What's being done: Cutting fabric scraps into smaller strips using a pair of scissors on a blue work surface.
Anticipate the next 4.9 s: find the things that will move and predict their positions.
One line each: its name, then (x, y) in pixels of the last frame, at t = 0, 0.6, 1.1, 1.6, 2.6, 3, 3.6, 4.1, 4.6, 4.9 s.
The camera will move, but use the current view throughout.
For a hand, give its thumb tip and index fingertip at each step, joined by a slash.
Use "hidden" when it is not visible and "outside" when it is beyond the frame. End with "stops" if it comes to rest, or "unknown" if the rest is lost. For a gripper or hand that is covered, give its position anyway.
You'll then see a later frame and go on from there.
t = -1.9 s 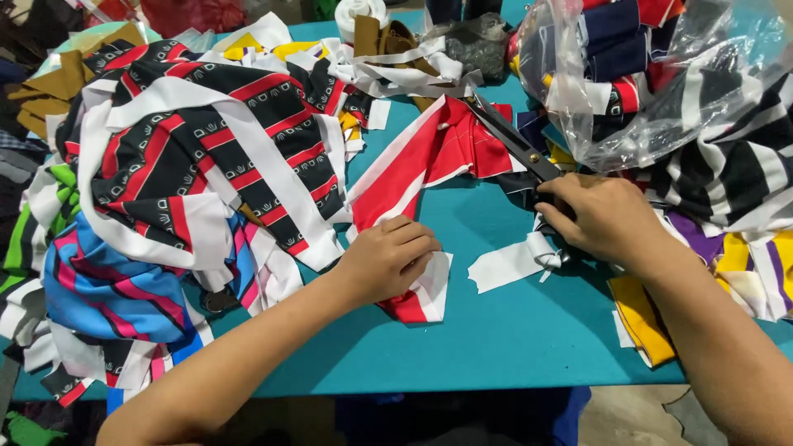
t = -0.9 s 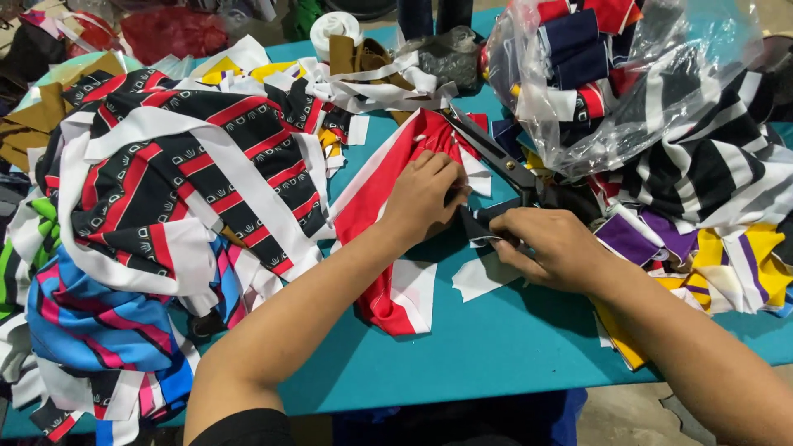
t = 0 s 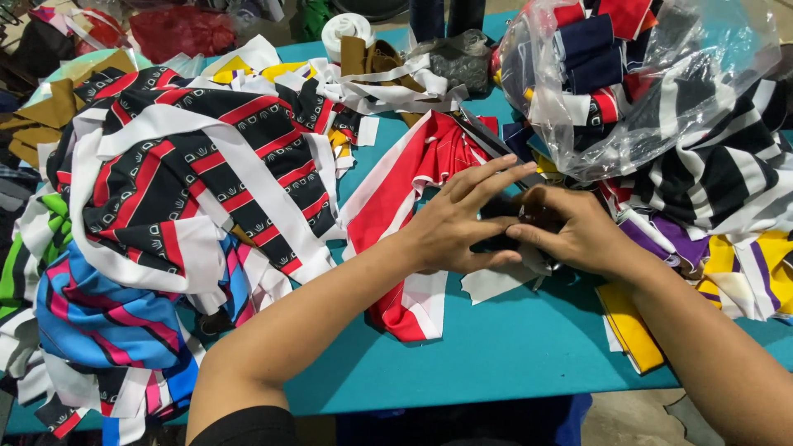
black fabric strip with white backing: (511, 223) (523, 267) (524, 222) (531, 223) (524, 224) (545, 232) (549, 225) (534, 228) (550, 223) (553, 218)
left hand: (529, 253)/(518, 223) (550, 299)/(534, 256) (545, 255)/(532, 222) (531, 244)/(529, 211) (528, 258)/(522, 211) (534, 272)/(532, 226) (530, 237)/(552, 200) (496, 216)/(504, 199) (496, 240)/(523, 209) (481, 236)/(485, 235)
right hand: (508, 224)/(512, 210) (521, 255)/(531, 250) (517, 227)/(535, 207) (526, 226)/(527, 201) (523, 215)/(511, 192) (538, 217)/(521, 226) (558, 203)/(529, 191) (560, 246)/(560, 217) (553, 219)/(551, 202) (562, 193)/(564, 189)

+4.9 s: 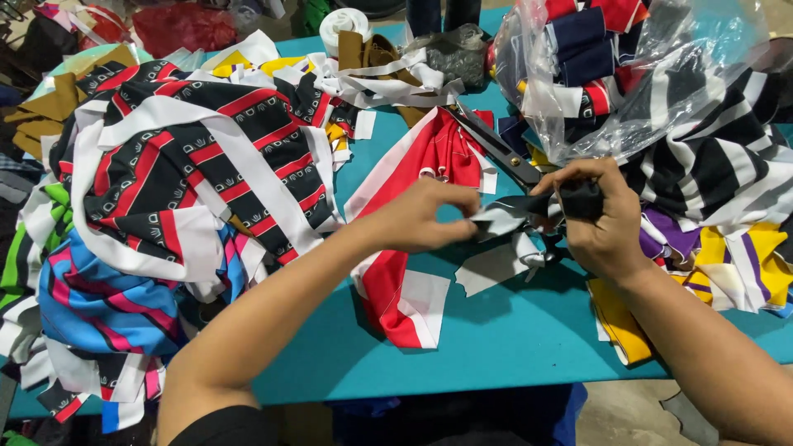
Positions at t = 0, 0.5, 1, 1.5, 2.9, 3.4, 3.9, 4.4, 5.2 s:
black fabric strip with white backing: (543, 208) (494, 241) (451, 267) (428, 256) (451, 249) (439, 244) (461, 251) (452, 252) (438, 235)
left hand: (472, 226)/(476, 226) (423, 261)/(417, 267) (426, 260)/(435, 259) (403, 236)/(406, 246) (414, 274)/(421, 200) (413, 215)/(431, 197) (439, 220)/(456, 188) (426, 216)/(455, 209) (426, 196)/(431, 194)
right hand: (552, 183)/(553, 179) (532, 252)/(489, 207) (459, 296)/(436, 224) (458, 257)/(448, 266) (470, 227)/(456, 218) (459, 258)/(444, 212) (475, 236)/(461, 207) (462, 254)/(448, 210) (450, 250)/(449, 258)

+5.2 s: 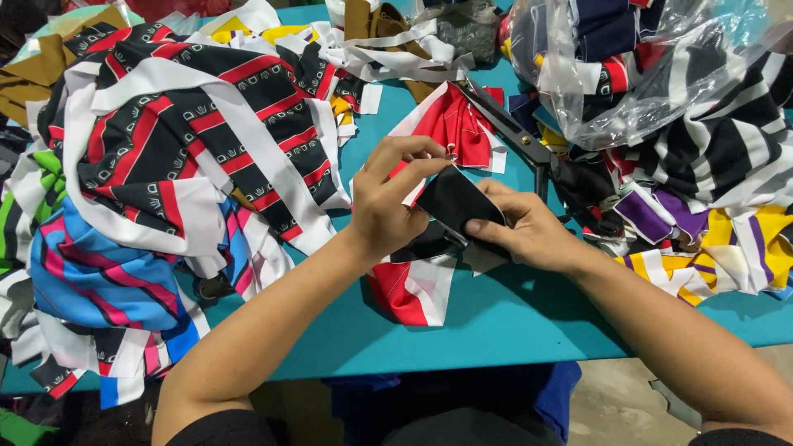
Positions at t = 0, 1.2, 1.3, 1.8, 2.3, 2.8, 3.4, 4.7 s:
black fabric strip with white backing: (456, 211) (404, 226) (407, 229) (453, 230) (417, 241) (420, 244) (424, 249) (412, 226)
left hand: (447, 169)/(452, 167) (311, 224)/(346, 181) (341, 240)/(351, 193) (471, 237)/(485, 204) (406, 235)/(416, 216) (418, 240)/(420, 230) (421, 241)/(417, 230) outside
right hand: (465, 226)/(464, 235) (470, 219)/(460, 222) (470, 226)/(460, 229) (473, 228)/(460, 229) (476, 249)/(461, 229) (554, 228)/(573, 201) (519, 282)/(505, 270) (482, 219)/(481, 216)

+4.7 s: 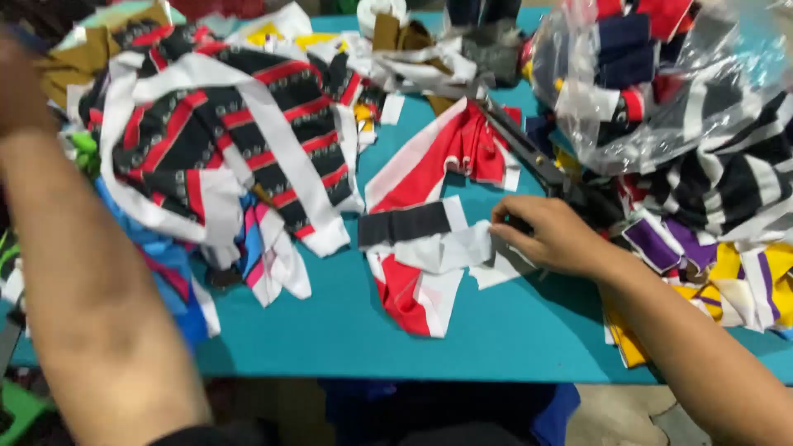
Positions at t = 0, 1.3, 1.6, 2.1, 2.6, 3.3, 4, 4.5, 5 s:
black fabric strip with white backing: (421, 234) (447, 220) (466, 224) (468, 232) (467, 227) (454, 220) (464, 217) (463, 215) (469, 212)
left hand: (18, 9)/(21, 25) (460, 209)/(470, 199) (478, 222)/(491, 220) (485, 225)/(498, 214) (483, 224)/(487, 202) (383, 229)/(399, 227) (369, 229)/(372, 231) (377, 235)/(382, 211) (382, 237)/(392, 220)
right hand: (490, 233)/(489, 230) (504, 213)/(496, 209) (510, 203)/(504, 199) (508, 209)/(500, 212) (503, 218)/(496, 213) (553, 186)/(543, 181) (569, 185)/(571, 183) (567, 189)/(566, 188) (571, 189)/(561, 185)

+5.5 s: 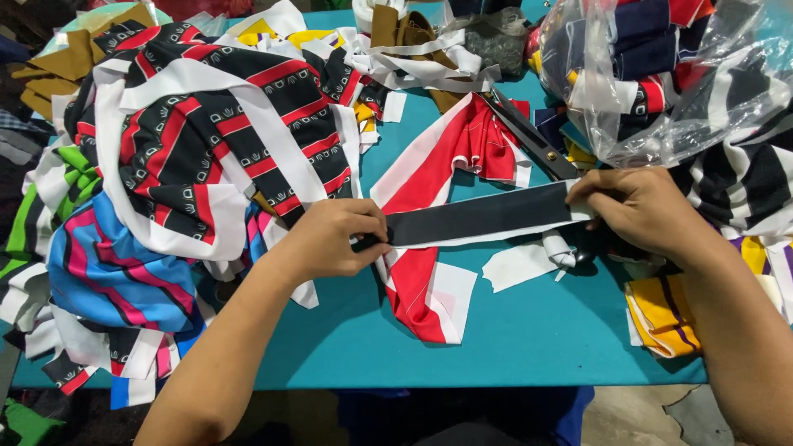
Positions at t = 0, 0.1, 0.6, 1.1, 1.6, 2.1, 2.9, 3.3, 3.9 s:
black fabric strip with white backing: (481, 217) (483, 221) (485, 218) (449, 224) (386, 234) (425, 227) (472, 215) (475, 216) (482, 220)
left hand: (385, 252)/(387, 243) (392, 257)/(394, 244) (392, 253)/(395, 241) (393, 222)/(397, 209) (381, 210)/(384, 199) (396, 245)/(395, 229) (427, 248)/(431, 227) (428, 241)/(437, 234) (444, 263)/(450, 256)
right hand: (588, 199)/(567, 202) (602, 204)/(574, 206) (599, 210)/(570, 188) (516, 200)/(499, 172) (411, 223)/(390, 189) (479, 217)/(487, 225) (511, 198)/(517, 201) (518, 197)/(520, 194) (520, 195)/(519, 191)

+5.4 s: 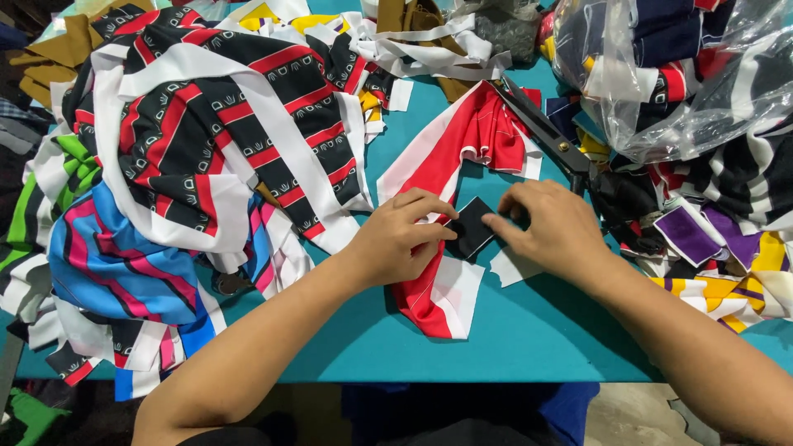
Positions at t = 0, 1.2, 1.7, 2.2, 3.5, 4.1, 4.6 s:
black fabric strip with white backing: (471, 228) (478, 217) (480, 218) (478, 217) (727, 16) (708, 21) (708, 21)
left hand: (441, 241)/(455, 236) (440, 241)/(452, 234) (447, 236)/(465, 222) (448, 233)/(464, 208) (443, 225)/(457, 219) (445, 232)/(456, 225) (444, 226)/(452, 213)
right hand: (492, 217)/(502, 212) (492, 213)/(495, 207) (484, 220)/(487, 208) (483, 228)/(486, 218) (741, 22)/(781, 5) (731, 57)/(741, 9) (618, 318)/(617, 270)

